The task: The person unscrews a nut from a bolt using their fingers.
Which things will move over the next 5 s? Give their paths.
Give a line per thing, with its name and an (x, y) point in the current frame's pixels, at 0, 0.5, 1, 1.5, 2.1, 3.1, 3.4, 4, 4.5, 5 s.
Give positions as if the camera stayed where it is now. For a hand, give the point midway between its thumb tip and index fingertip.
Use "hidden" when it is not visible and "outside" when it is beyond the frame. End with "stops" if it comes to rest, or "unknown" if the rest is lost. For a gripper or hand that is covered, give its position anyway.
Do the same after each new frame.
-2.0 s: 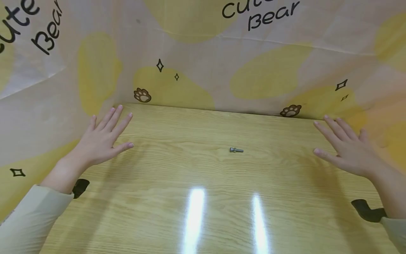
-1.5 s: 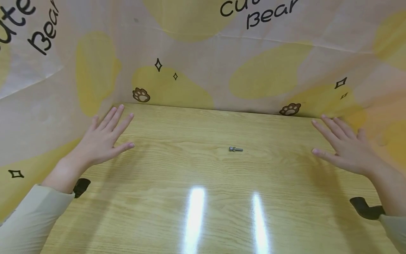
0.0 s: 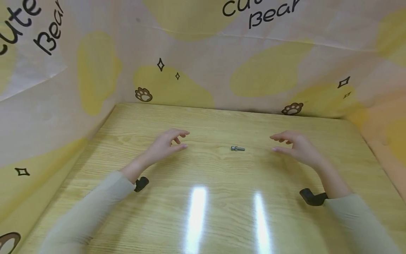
silver metal bolt: (238, 149) (238, 149) (238, 149) (238, 149) (235, 148) (241, 141) (236, 140) (237, 143) (240, 143) (240, 144)
left hand: (185, 140) (208, 146) (222, 145) (231, 146) (232, 149) (233, 142) (234, 141) (232, 144) stops
right hand: (269, 144) (250, 146) (239, 147) (236, 147) (233, 149) (234, 142) (235, 137) (235, 137) (234, 143) (234, 144)

